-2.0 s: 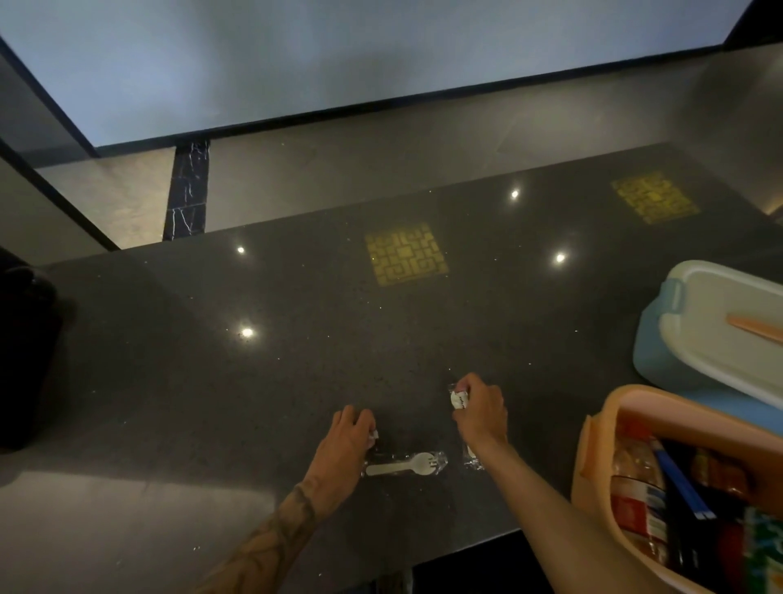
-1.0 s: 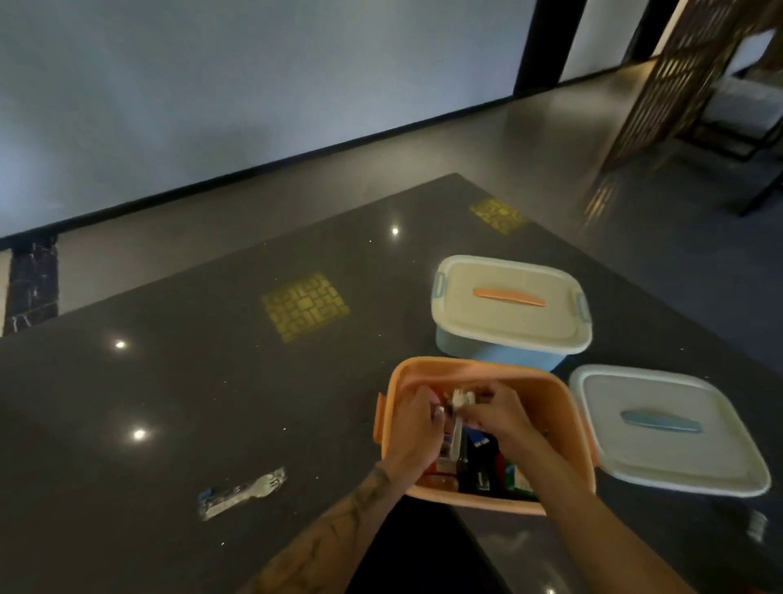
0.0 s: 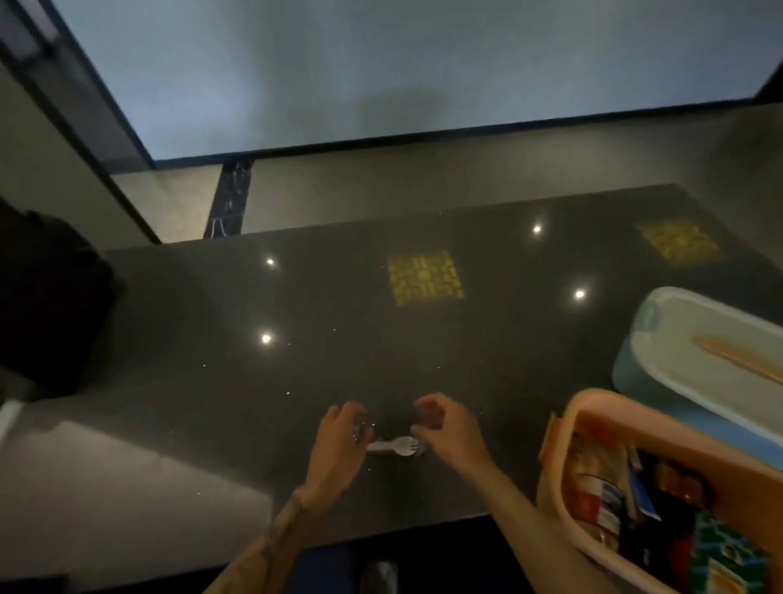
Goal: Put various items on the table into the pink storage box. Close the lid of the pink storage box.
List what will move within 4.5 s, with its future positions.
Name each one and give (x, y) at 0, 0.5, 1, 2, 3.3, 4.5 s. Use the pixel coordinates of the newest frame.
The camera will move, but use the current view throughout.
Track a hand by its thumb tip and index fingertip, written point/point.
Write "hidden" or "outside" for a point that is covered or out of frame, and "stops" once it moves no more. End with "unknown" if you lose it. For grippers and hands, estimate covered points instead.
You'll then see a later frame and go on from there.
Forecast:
wrapped white plastic fork: (389, 446) (385, 433) (641, 434) hidden (720, 512) hidden
white lid with blue handle: outside outside outside outside outside (692, 516)
left hand: (369, 431)/(366, 415) (369, 433)/(368, 428) (544, 414)/(552, 409) outside outside (595, 462)/(581, 427)
right hand: (412, 433)/(414, 409) (403, 441)/(400, 430) (644, 456)/(650, 444) outside outside outside

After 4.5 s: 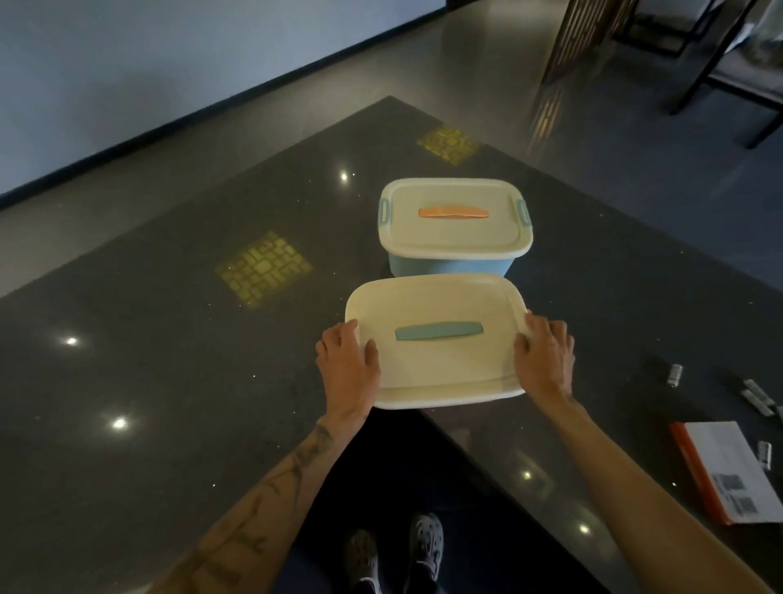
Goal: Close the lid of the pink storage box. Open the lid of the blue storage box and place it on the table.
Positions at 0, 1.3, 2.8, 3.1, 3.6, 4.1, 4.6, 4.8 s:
white lid with blue handle: (439, 338) (438, 339) (349, 320) stops
blue storage box: (451, 250) (451, 250) (451, 241) (447, 243) (560, 267) (651, 439) (735, 562) outside
white lid with orange handle: (454, 217) (454, 217) (454, 217) (452, 221) (571, 247) (656, 422) (736, 541) outside
left hand: (370, 342)/(354, 323) (375, 336)/(353, 312) (391, 219)/(371, 208) (404, 216)/(377, 205) (509, 216)/(495, 197) (581, 360)/(565, 338) (639, 452)/(616, 418) outside/(750, 514)
right hand: (523, 336)/(530, 318) (515, 326)/(532, 307) (514, 221)/(541, 205) (505, 224)/(533, 211) (655, 269)/(690, 271) outside outside outside

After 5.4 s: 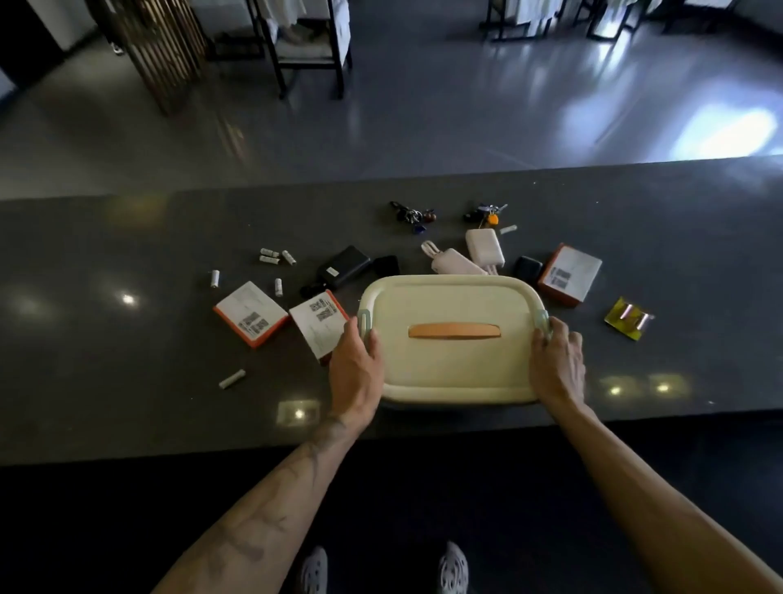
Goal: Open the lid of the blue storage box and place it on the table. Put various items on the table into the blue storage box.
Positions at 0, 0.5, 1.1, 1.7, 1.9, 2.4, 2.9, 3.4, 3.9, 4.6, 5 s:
white lid with orange handle: (454, 336) (462, 335) (462, 338) (462, 339) (463, 339) (453, 309) (247, 319) (117, 373) (114, 373) (120, 375) (120, 375)
white and orange carton: (322, 325) (322, 325) (322, 325) (322, 325) (322, 325) (322, 325) (322, 325) (322, 325) (322, 325) (327, 314) (274, 328)
left hand: (375, 325)/(365, 317) (385, 330)/(377, 324) (361, 345)/(361, 335) (399, 318)/(365, 306) (401, 321)/(364, 309) (391, 294)/(343, 280) (185, 334)/(137, 329) (56, 404)/outside (72, 393)/(26, 409) (360, 307)/(314, 316) (312, 320)/(272, 329)
right hand: (538, 324)/(548, 318) (548, 320)/(548, 316) (551, 320)/(550, 316) (563, 318)/(551, 335) (540, 317)/(544, 309) (507, 288)/(528, 264) (283, 286)/(303, 253) (136, 332)/(148, 305) (158, 317)/(168, 296) (346, 280)/(344, 260) (306, 291)/(307, 269)

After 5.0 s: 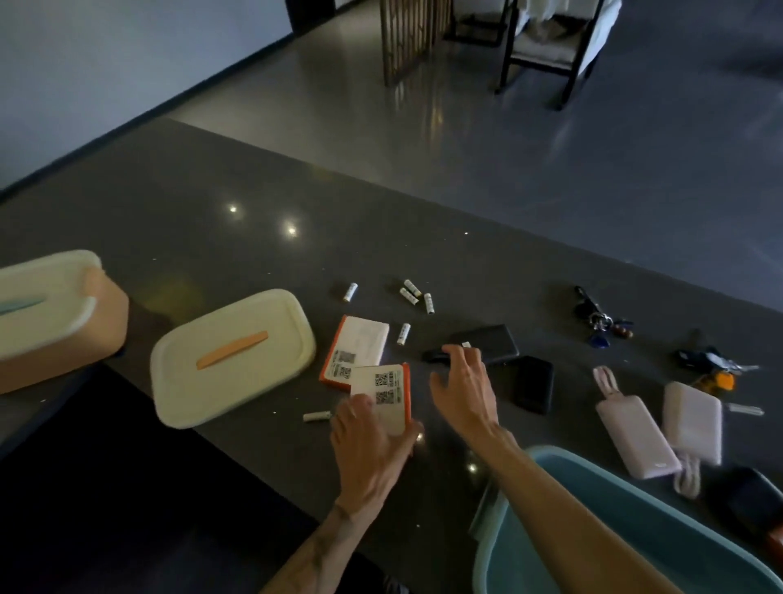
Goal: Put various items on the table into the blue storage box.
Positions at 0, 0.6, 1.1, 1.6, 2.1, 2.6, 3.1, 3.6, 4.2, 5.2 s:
white and orange carton: (380, 398) (294, 405) (324, 398) (449, 410) (628, 566) (524, 507) (509, 496) (495, 509) (481, 524) (481, 524)
white and orange carton: (355, 349) (361, 350) (396, 402) (560, 470) outside (636, 590) (599, 561) (588, 574) stops
white and orange carton: (776, 539) (776, 539) (776, 539) (776, 539) (776, 539) (776, 539) (776, 539) (776, 539) outside outside
pink power bank with cable loop: (636, 435) (636, 435) (636, 435) (636, 435) (636, 435) (636, 435) (636, 435) (636, 435) (636, 435) (650, 423)
left hand: (423, 423)/(377, 403) (320, 429)/(280, 414) (358, 433)/(308, 407) (532, 512)/(448, 439) outside outside/(534, 528) (540, 555)/(518, 496) (549, 534)/(543, 529) (678, 460)/(660, 435) (688, 413)/(635, 356)
right hand: (432, 375)/(445, 346) (321, 373)/(370, 333) (354, 419)/(401, 374) (497, 499)/(572, 444) outside outside/(648, 564) (546, 551)/(600, 530) (629, 570)/(664, 533) outside outside

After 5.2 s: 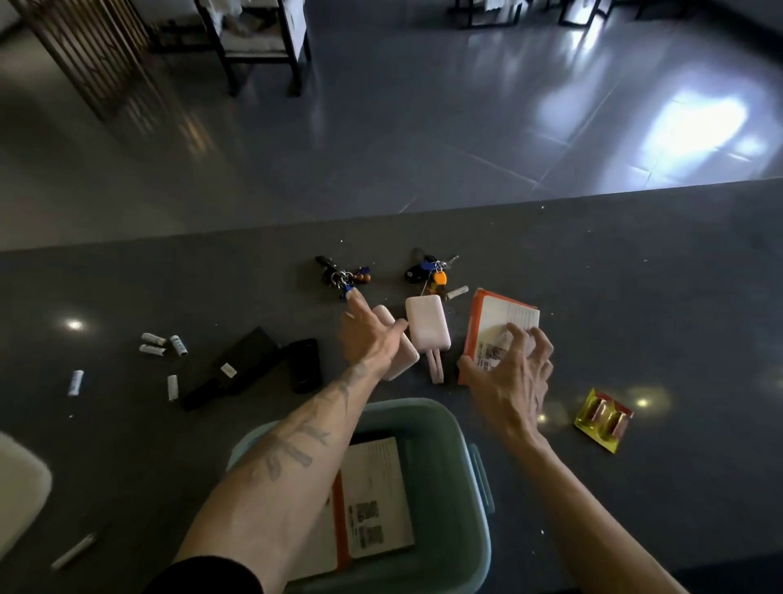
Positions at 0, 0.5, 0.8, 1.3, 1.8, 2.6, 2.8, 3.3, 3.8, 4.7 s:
white and orange carton: (373, 498) (373, 498) (373, 498) (373, 498) (376, 492) (363, 492) (359, 495) (372, 481) stops
white and orange carton: (499, 337) (356, 470) (323, 477) (310, 520) (321, 492) stops
pink power bank with cable loop: (391, 343) (268, 397) (213, 474) (248, 511) (303, 537) (268, 532) stops
pink power bank with cable loop: (427, 322) (427, 322) (427, 322) (427, 322) (427, 322) (427, 322) (427, 322) (427, 322) (424, 319) (336, 459)
left hand: (404, 321)/(355, 297) (293, 376)/(252, 351) (241, 452)/(200, 420) (284, 488)/(243, 451) (305, 495)/(296, 476) (316, 528)/(273, 475) (311, 526)/(270, 489) (286, 485)/(261, 448) (282, 468)/(261, 439) (275, 477)/(265, 460)
right hand: (462, 359)/(509, 326) (297, 545)/(354, 463) (271, 550)/(313, 466) (282, 553)/(302, 483) (339, 504)/(338, 465) (338, 505)/(347, 461) (344, 504)/(350, 468) (413, 353)/(431, 329) (406, 341)/(433, 315) (312, 485)/(349, 447)

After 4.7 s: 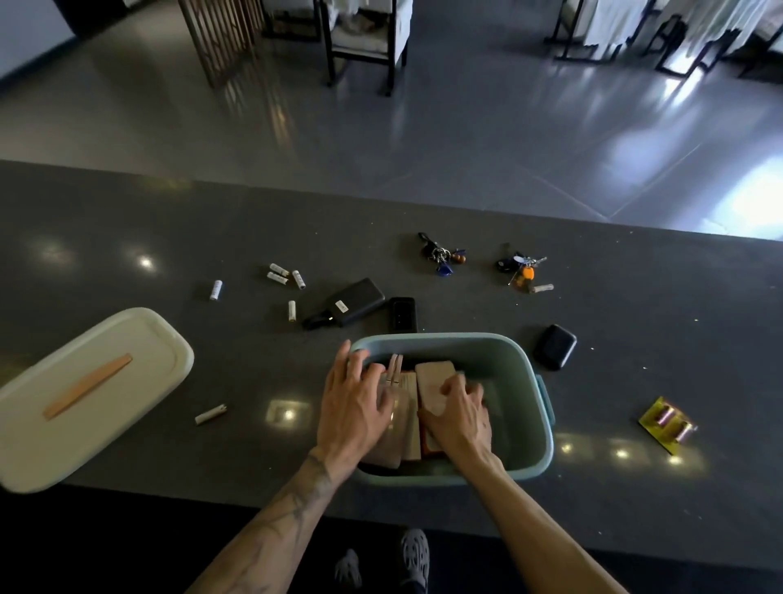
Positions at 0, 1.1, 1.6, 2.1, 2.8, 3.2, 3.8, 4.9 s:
black power bank with white label: (356, 301) (356, 301) (361, 297) (358, 296) (436, 372) (427, 386) (425, 383) (420, 381)
small black power bank: (555, 347) (555, 347) (550, 342) (556, 346) (562, 353) (509, 371) (476, 388) hidden
left hand: (389, 389)/(380, 375) (401, 377)/(378, 368) (361, 311)/(344, 297) (364, 314)/(349, 295) (456, 395)/(419, 383) (454, 391)/(415, 379) (458, 390)/(407, 376) (363, 336)/(340, 336)
right hand: (417, 403)/(449, 383) (445, 385)/(460, 368) (545, 334)/(561, 330) (533, 345)/(565, 350) (548, 369)/(573, 363) (501, 398)/(529, 375) (465, 405)/(487, 382) (384, 323)/(407, 297)

